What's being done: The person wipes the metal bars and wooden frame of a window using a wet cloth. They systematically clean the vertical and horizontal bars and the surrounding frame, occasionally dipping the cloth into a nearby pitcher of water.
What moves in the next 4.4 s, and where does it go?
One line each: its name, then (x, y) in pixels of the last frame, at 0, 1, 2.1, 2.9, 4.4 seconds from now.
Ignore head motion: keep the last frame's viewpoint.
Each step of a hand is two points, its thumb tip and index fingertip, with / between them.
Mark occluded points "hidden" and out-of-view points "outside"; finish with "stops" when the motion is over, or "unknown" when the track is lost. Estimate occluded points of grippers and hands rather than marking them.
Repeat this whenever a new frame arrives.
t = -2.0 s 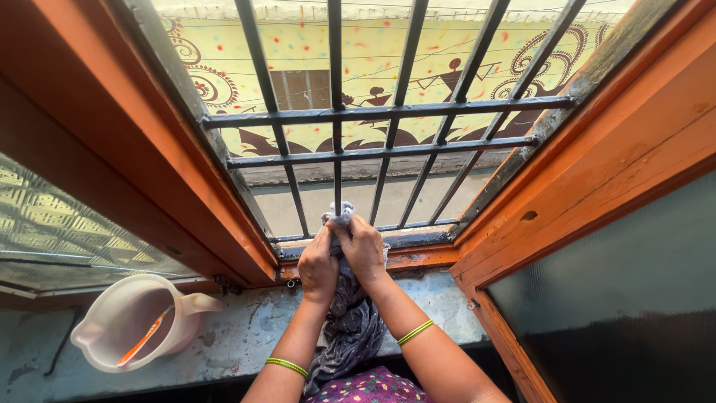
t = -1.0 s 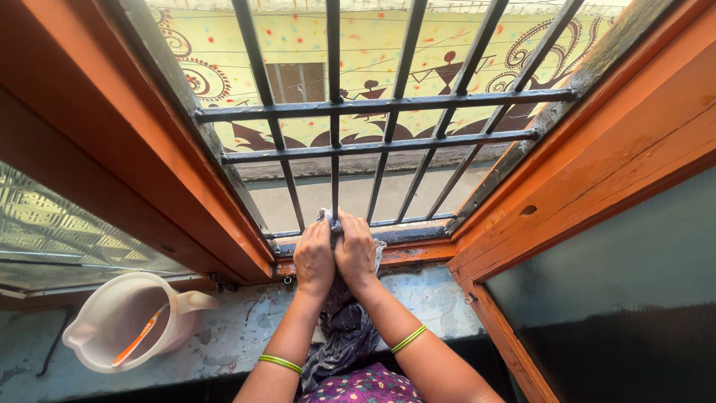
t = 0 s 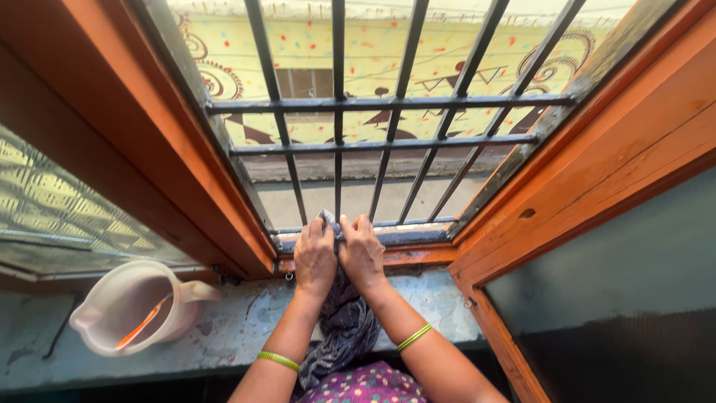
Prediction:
blue-grey patterned cloth: (345, 317) (332, 292) (334, 306) (332, 319) (315, 329)
left hand: (330, 242)/(329, 233) (290, 186)/(276, 163) (301, 218)/(292, 197) (300, 247)/(300, 236) (293, 264)/(292, 253)
right hand: (342, 240)/(342, 217) (307, 159)/(316, 148) (291, 199)/(301, 190) (319, 238)/(314, 222) (306, 261)/(306, 249)

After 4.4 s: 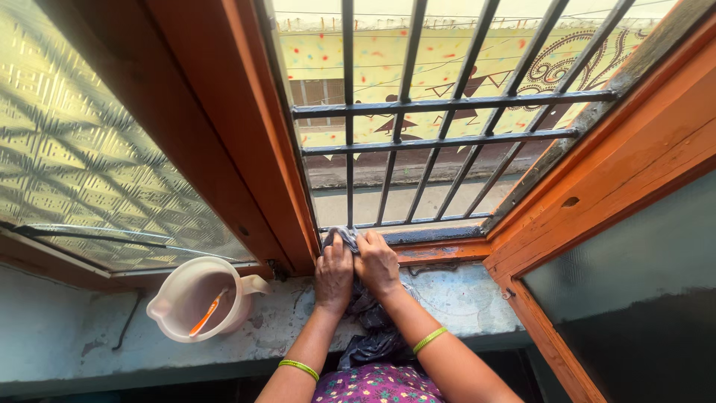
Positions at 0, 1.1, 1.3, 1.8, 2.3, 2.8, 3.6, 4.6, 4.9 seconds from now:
blue-grey patterned cloth: (369, 319) (383, 307) (389, 294) (376, 296) (368, 303) (373, 293) (370, 301) (366, 288) (356, 310)
left hand: (345, 257)/(344, 247) (341, 242)/(335, 226) (327, 205)/(321, 176) (314, 207)/(312, 180) (320, 248)/(319, 223) (311, 208)/(315, 194) (320, 240)/(320, 221) (284, 216)/(286, 199) (290, 231)/(282, 213)
right hand: (358, 254)/(358, 242) (348, 224)/(346, 207) (338, 177)/(342, 157) (319, 181)/(317, 152) (327, 221)/(320, 199) (314, 172)/(311, 163) (331, 204)/(327, 175) (312, 174)/(303, 137) (300, 204)/(295, 168)

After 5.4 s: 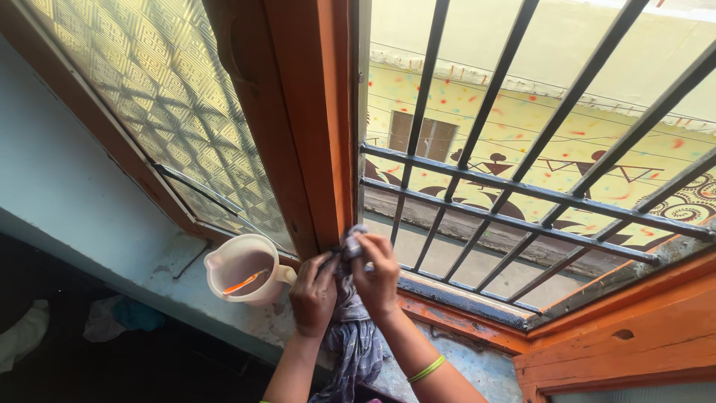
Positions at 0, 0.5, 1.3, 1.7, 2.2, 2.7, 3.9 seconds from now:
blue-grey patterned cloth: (352, 330) (355, 338) (354, 343) (336, 331) (334, 333) (345, 337) (350, 358)
left hand: (329, 269)/(336, 255) (329, 257)/(333, 246) (332, 262)/(336, 254) (326, 270)/(331, 260) (327, 284)/(324, 275) (321, 260)/(326, 248) (340, 293)/(340, 286)
right hand: (359, 252)/(356, 230) (358, 246)/(352, 219) (367, 243)/(365, 222) (357, 254)/(357, 236) (355, 269)/(353, 250) (355, 256)/(352, 232) (364, 286)/(365, 267)

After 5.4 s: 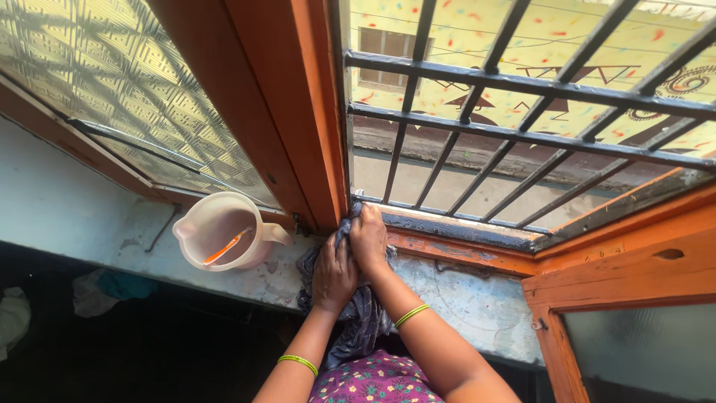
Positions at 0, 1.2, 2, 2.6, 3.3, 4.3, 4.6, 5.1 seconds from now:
blue-grey patterned cloth: (356, 308) (362, 300) (363, 302) (358, 292) (366, 300) (373, 301) (379, 303) (385, 292)
left hand: (354, 254)/(343, 234) (349, 244)/(343, 230) (344, 250)/(338, 241) (342, 252)/(338, 246) (361, 245)/(355, 234) (365, 244)/(365, 232) (380, 252)/(381, 236) (390, 254)/(395, 243)
right hand: (357, 214)/(360, 211) (361, 218)/(362, 195) (356, 232)/(353, 215) (354, 234)/(352, 220) (367, 214)/(369, 200) (370, 222)/(373, 197) (388, 219)/(386, 203) (419, 225)/(413, 210)

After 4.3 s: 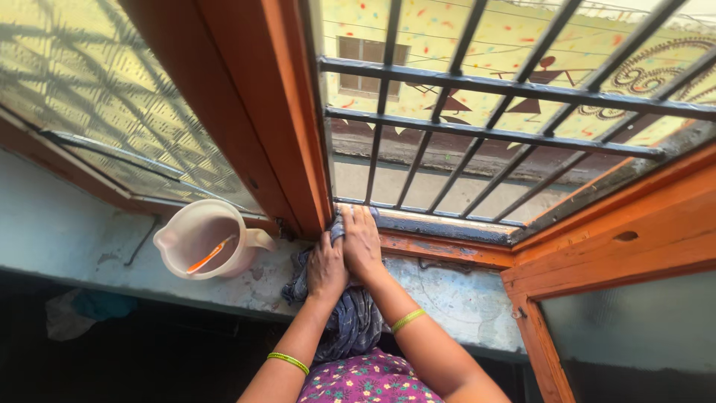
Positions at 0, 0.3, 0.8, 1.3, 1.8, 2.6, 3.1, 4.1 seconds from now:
blue-grey patterned cloth: (350, 308) (357, 309) (362, 297) (356, 311) (349, 281) (319, 317) (328, 308) (359, 284)
left hand: (339, 251)/(339, 240) (355, 258)/(355, 242) (364, 259)/(369, 249) (353, 267)/(353, 246) (407, 276)/(417, 258) (326, 282)/(319, 258) (330, 288)/(332, 261) (351, 249)/(356, 238)
right hand: (343, 229)/(345, 205) (361, 226)/(359, 211) (391, 229)/(385, 215) (357, 236)/(354, 215) (432, 241)/(431, 225) (328, 246)/(324, 239) (346, 249)/(340, 239) (394, 261)/(393, 246)

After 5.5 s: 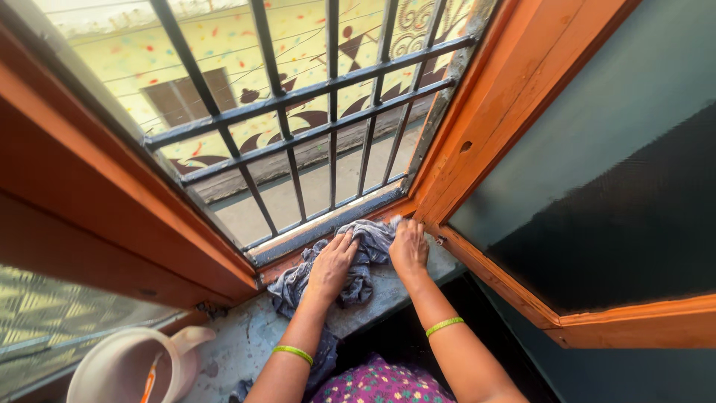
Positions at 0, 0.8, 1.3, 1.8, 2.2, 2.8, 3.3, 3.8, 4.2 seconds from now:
blue-grey patterned cloth: (352, 274) (363, 262) (364, 262) (362, 263) (361, 270) (368, 263) stops
left hand: (345, 257)/(355, 237) (360, 237)/(367, 219) (358, 237)/(366, 219) (362, 229)/(366, 211) (366, 222)/(367, 204) (378, 219)/(382, 203) (377, 215)/(384, 198) (374, 221)/(385, 205) (378, 223)/(384, 213)
right hand: (400, 237)/(402, 226) (394, 203)/(397, 202) (398, 207)/(402, 207) (392, 211)/(399, 206) (379, 203)/(383, 199) (400, 199)/(405, 183) (396, 205)/(401, 188) (395, 207)/(401, 197) (402, 208)/(404, 204)

